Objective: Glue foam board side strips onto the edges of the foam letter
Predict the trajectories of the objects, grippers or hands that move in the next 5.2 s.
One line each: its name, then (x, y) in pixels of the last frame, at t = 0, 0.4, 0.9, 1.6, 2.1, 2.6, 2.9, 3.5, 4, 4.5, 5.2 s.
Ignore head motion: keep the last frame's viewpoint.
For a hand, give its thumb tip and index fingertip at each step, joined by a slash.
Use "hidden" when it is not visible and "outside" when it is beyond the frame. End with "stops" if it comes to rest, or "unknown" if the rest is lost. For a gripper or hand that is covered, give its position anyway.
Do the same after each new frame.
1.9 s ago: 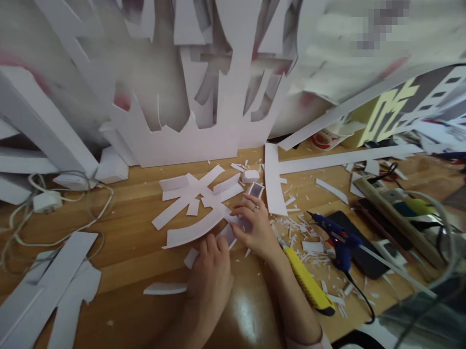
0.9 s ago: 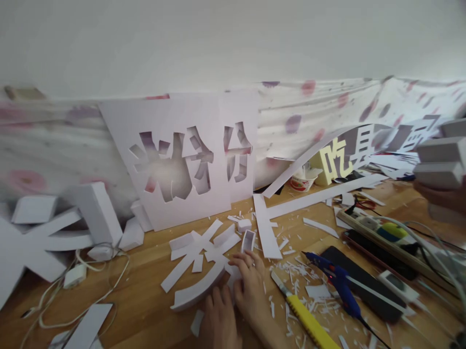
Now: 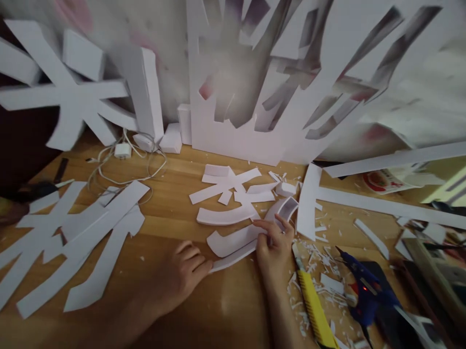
long curved white foam strip: (222, 264) (227, 257) (228, 255) (221, 253) (216, 253) (219, 253) (221, 253) (222, 254) (220, 254) (215, 257) (219, 254)
left hand: (208, 262)/(211, 266) (200, 257)/(221, 244) (219, 248)/(230, 228) (222, 250)/(213, 228) (201, 247)/(184, 221) (196, 239)/(193, 223) (209, 235)/(209, 234) (212, 235)/(218, 235) (207, 242)/(208, 223) (202, 252)/(190, 242) (204, 250)/(196, 235)
right hand: (266, 235)/(253, 224) (266, 234)/(252, 221) (265, 230)/(256, 222) (266, 233)/(259, 219) (266, 233)/(261, 217) (266, 233)/(262, 217) (266, 233)/(262, 217) (265, 232)/(260, 215) (265, 232)/(260, 216) (269, 225)/(263, 218) (259, 230)/(259, 215)

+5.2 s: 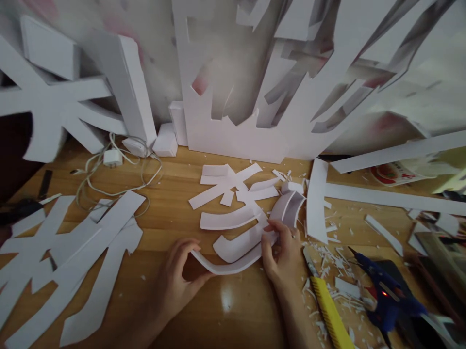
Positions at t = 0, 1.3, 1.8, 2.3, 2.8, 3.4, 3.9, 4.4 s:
long curved white foam strip: (226, 269) (230, 262) (208, 264) (206, 269) (207, 267) (205, 266) (201, 267) (207, 273)
left hand: (209, 265)/(200, 249) (223, 254)/(229, 237) (240, 247)/(238, 239) (241, 248)/(239, 244) (238, 245)/(239, 243) (240, 255)/(240, 243) (245, 250)/(241, 243) (256, 251)/(252, 250)
right hand: (268, 238)/(267, 222) (267, 230)/(270, 221) (272, 233)/(267, 222) (282, 235)/(277, 223) (261, 234)/(261, 226) (310, 270)/(310, 260) (313, 305)/(308, 293) (278, 243)/(272, 238)

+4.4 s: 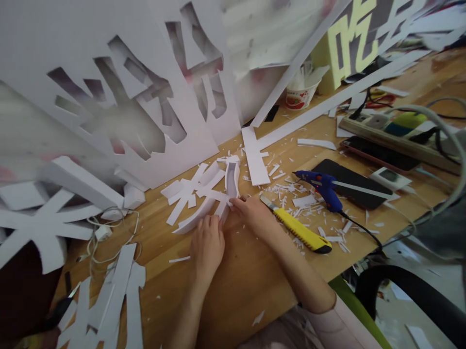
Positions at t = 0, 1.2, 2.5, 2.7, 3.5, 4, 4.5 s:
long curved white foam strip: (186, 258) (193, 257) (157, 276) (157, 276) (163, 275) (164, 271) (162, 269)
white foam letter with partial side walls: (205, 191) (202, 191) (203, 215) (203, 215) (202, 215) stops
left hand: (218, 222)/(220, 224) (214, 226)/(220, 223) (193, 263)/(199, 261) (208, 267)/(201, 258) (212, 251)/(204, 251) (212, 249)/(204, 255) (212, 248)/(203, 251)
right hand: (234, 206)/(230, 206) (228, 188)/(227, 190) (219, 216)/(222, 223) (218, 215)/(221, 223) (218, 214)/(217, 220) (219, 211)/(213, 215) (217, 210)/(215, 216)

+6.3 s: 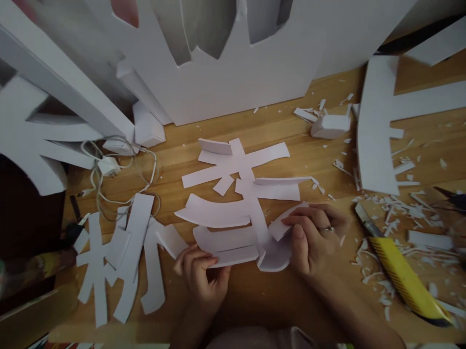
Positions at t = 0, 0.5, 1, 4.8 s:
long curved white foam strip: (217, 259) (220, 258) (217, 246) outside
white foam letter with partial side walls: (250, 193) (249, 191) (253, 186) (263, 168)
blue hot glue gun: (458, 201) (458, 201) (458, 201) outside
left hand: (229, 255)/(215, 264) (233, 255)/(218, 262) (218, 243)/(218, 227) outside

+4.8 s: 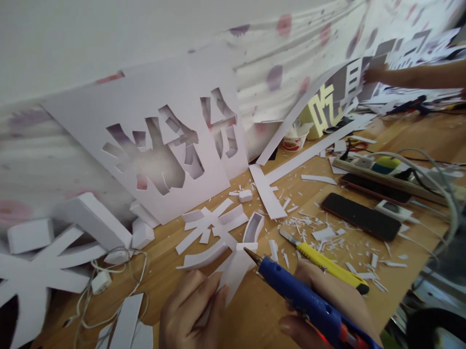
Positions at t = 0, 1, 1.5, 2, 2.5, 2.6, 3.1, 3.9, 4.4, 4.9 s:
long curved white foam strip: (232, 276) (223, 279) (225, 277) (217, 271) (228, 287) (229, 290) (230, 293) (228, 297) stops
blue hot glue gun: (309, 305) (313, 283) (305, 291) (298, 298) (292, 305) (296, 311) (304, 319) (311, 320) (315, 328) (314, 325)
left hand: (220, 286)/(225, 280) (215, 287)/(221, 290) (220, 281)/(226, 288) (205, 284)/(211, 280) (216, 301)/(222, 293) (217, 303)/(223, 296) (219, 308)/(226, 300) (214, 312)/(220, 303) (217, 317)/(223, 305) (215, 315)/(221, 316)
right hand: (278, 312)/(299, 314) (287, 283)/(292, 282) unknown

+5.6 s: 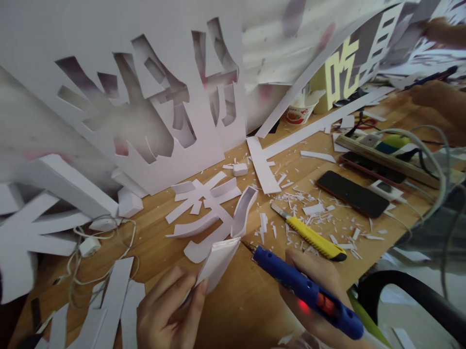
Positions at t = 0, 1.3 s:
long curved white foam strip: (216, 265) (205, 271)
blue hot glue gun: (300, 287) (293, 272)
left hand: (201, 282)/(204, 284) (195, 283)/(196, 275)
right hand: (281, 278)/(296, 287) (271, 273)/(281, 275)

